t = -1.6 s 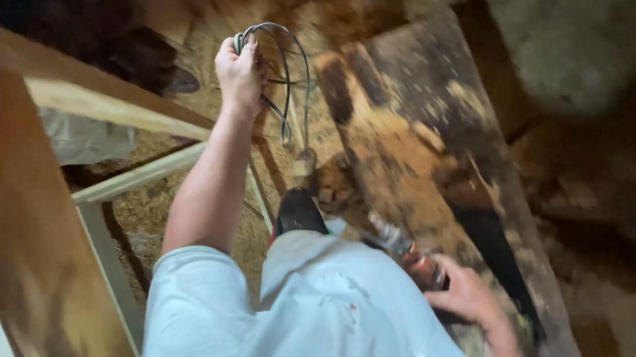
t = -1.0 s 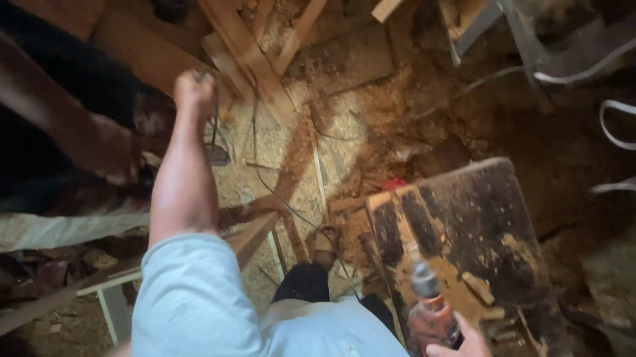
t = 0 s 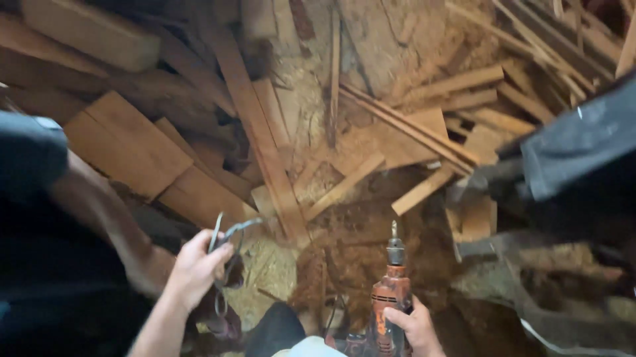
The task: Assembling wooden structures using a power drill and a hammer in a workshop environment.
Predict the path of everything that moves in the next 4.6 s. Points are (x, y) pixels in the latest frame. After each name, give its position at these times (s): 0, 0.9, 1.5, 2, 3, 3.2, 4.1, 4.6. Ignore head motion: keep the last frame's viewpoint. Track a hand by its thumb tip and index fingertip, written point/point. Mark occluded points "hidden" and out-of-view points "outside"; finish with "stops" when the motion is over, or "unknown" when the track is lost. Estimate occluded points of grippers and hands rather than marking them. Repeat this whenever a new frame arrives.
orange electric drill: (392, 302) (369, 206) (363, 136) (343, 133) (323, 96) (328, 113) outside outside
gray drill cord with yellow plug: (225, 253) (333, 190) (336, 102) (316, 104) (302, 79) (310, 94) hidden hidden
left hand: (230, 247)/(227, 246) (358, 195)/(349, 192) (374, 144)/(348, 116) (357, 121)/(345, 115) (335, 86)/(324, 108) (332, 108)/(324, 122) unknown
right hand: (386, 312)/(389, 294) (359, 216)/(364, 198) (359, 174)/(358, 133) (383, 195)/(372, 164) (434, 117)/(425, 114) (451, 48)/(443, 52) outside outside

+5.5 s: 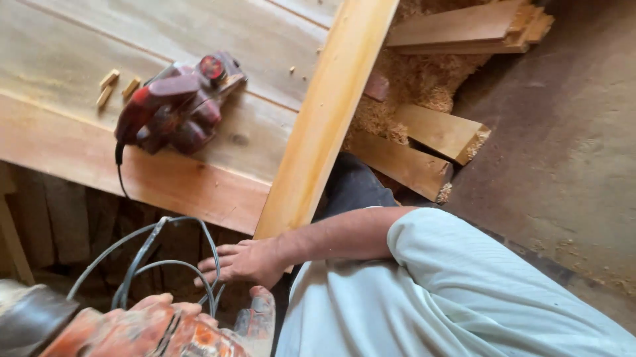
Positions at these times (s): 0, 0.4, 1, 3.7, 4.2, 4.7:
gray drill cord with yellow plug: hidden (256, 142) outside hidden hidden outside
white extension socket: hidden hidden hidden (376, 23) (372, 26) (419, 14)
right hand: (248, 293)/(205, 281) (352, 159)/(359, 162) outside (381, 34)/(381, 40) (365, 29)/(370, 38) (406, 26)/(410, 25)

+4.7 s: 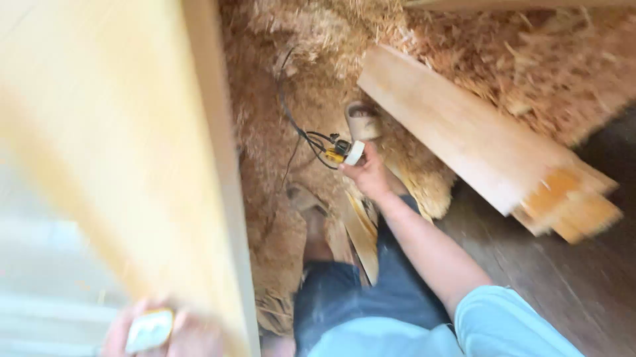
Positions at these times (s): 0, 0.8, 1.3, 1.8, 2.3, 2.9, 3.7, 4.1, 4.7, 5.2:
gray drill cord with yellow plug: (149, 330) (200, 292) (203, 287) (204, 299) (211, 303) outside stops
white extension socket: (354, 153) (372, 268) (386, 258) (367, 261) (347, 247) hidden hidden hidden hidden hidden
left hand: (148, 314)/(145, 323) (355, 249)/(347, 240) (340, 252)/(317, 234) (350, 276)/(343, 256) (345, 258)/(335, 247) outside outside/(128, 341) unknown
right hand: (339, 167)/(351, 146) (356, 272)/(366, 243) (375, 267)/(381, 232) (361, 274)/(353, 238) (343, 268)/(333, 228) (380, 229)/(381, 173) (492, 282)/(557, 123) unknown

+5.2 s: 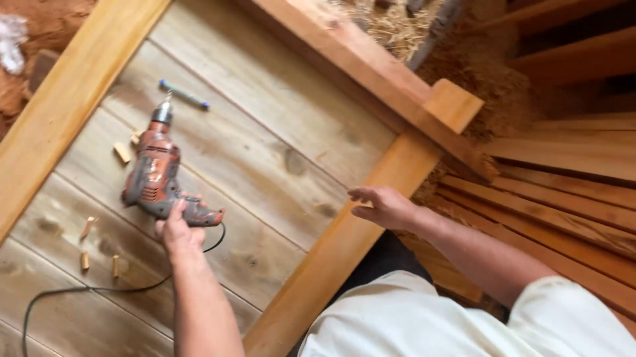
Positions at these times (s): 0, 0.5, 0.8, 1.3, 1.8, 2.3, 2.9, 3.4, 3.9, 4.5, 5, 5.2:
orange electric drill: (157, 175) (298, 198) (418, 223) (475, 151) (501, 103) (499, 93) (499, 96) (495, 84) (496, 72) (495, 71) stops
gray drill cord with yellow plug: (89, 290) (114, 314) (179, 317) (204, 310) (238, 298) (245, 294) (242, 292) (248, 293) (251, 291) (252, 290) (259, 283) (260, 286)
left hand: (186, 199)/(177, 197) (302, 270)/(272, 239) (409, 280)/(401, 232) (475, 207)/(460, 148) (516, 148)/(478, 109) (510, 134)/(471, 104) (514, 137)/(467, 106) (518, 121)/(465, 100) (518, 113)/(466, 91) (517, 116)/(464, 92) (517, 116)/(462, 96) (515, 122)/(461, 97)
right hand: (354, 211)/(350, 196) (383, 189)/(357, 187) (451, 179)/(440, 183) (499, 93)/(481, 107) (502, 53)/(496, 70) (490, 52)/(489, 68) (475, 56)/(463, 88) (465, 66)/(461, 80) (466, 58)/(466, 67) (466, 58)/(463, 69) (496, 46)/(477, 60) (500, 48)/(474, 66)

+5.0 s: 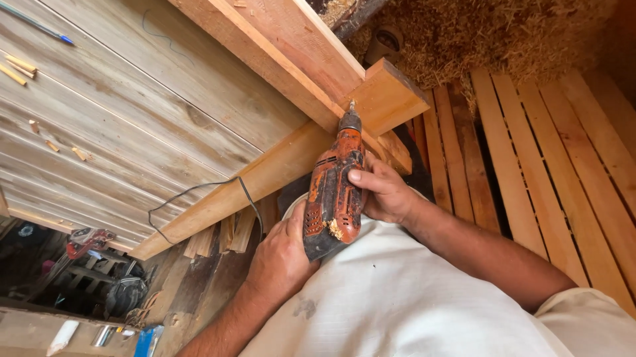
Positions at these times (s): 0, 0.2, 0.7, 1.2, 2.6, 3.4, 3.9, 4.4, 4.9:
gray drill cord with yellow plug: (194, 186) (197, 189) (199, 189) (196, 191) (191, 179) (183, 205) (185, 190) (180, 182) (185, 206)
left hand: (317, 258)/(302, 200) (314, 260)/(301, 199) (323, 256)/(304, 199) (324, 257)/(303, 202) (328, 248)/(307, 194) (322, 258)/(309, 204) (332, 248)/(309, 194) (327, 244)/(310, 191) (328, 247)/(314, 200)
right hand: (350, 173)/(338, 163) (357, 174)/(339, 161) (359, 159)/(345, 160) (335, 155)/(326, 162) (333, 145)/(326, 151) (335, 159)/(328, 162) (333, 150)/(325, 154) (334, 144)/(328, 148) (334, 150)/(334, 152)

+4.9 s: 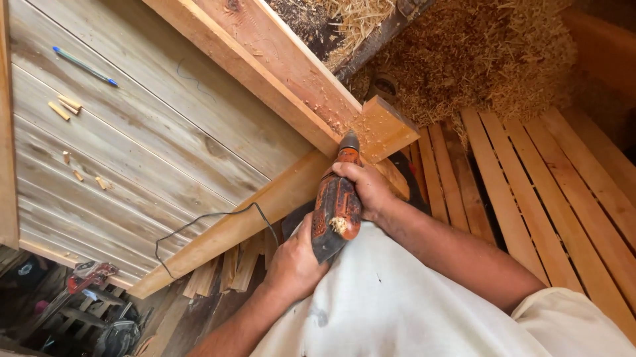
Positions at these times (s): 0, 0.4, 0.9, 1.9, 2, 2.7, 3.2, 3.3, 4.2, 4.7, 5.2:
orange electric drill: (338, 208) (338, 196) (334, 215) (176, 165) (175, 162) (180, 170) (180, 170) (180, 170) (174, 172) (172, 195) (172, 205)
gray drill cord with yellow plug: (203, 216) (202, 188) (198, 222) (132, 267) (133, 261) (211, 214) (211, 214) (211, 214) (211, 214) (210, 228) (212, 231)
small wooden dowel: (70, 102) (70, 102) (70, 102) (70, 102) (70, 102) (71, 100) (129, 191) (168, 243) (286, 270) (308, 269) (344, 247)
left hand: (330, 254)/(318, 212) (334, 251)/(315, 204) (326, 264)/(315, 218) (190, 180)/(180, 175) (189, 175)/(179, 172) (73, 108)/(69, 101) (127, 194)/(132, 192) (163, 240)/(168, 238) (190, 193)/(147, 174) (189, 215)/(149, 204) (191, 217)/(160, 214)
right hand: (335, 167)/(336, 170) (335, 159)/(333, 163) (329, 173)/(333, 177) (208, 212)/(209, 204) (188, 212)/(188, 207) (195, 235)/(196, 231) (184, 249)/(186, 242) (187, 255)/(180, 242) (279, 273)/(285, 264) (300, 272)/(308, 264) (338, 248)/(344, 243)

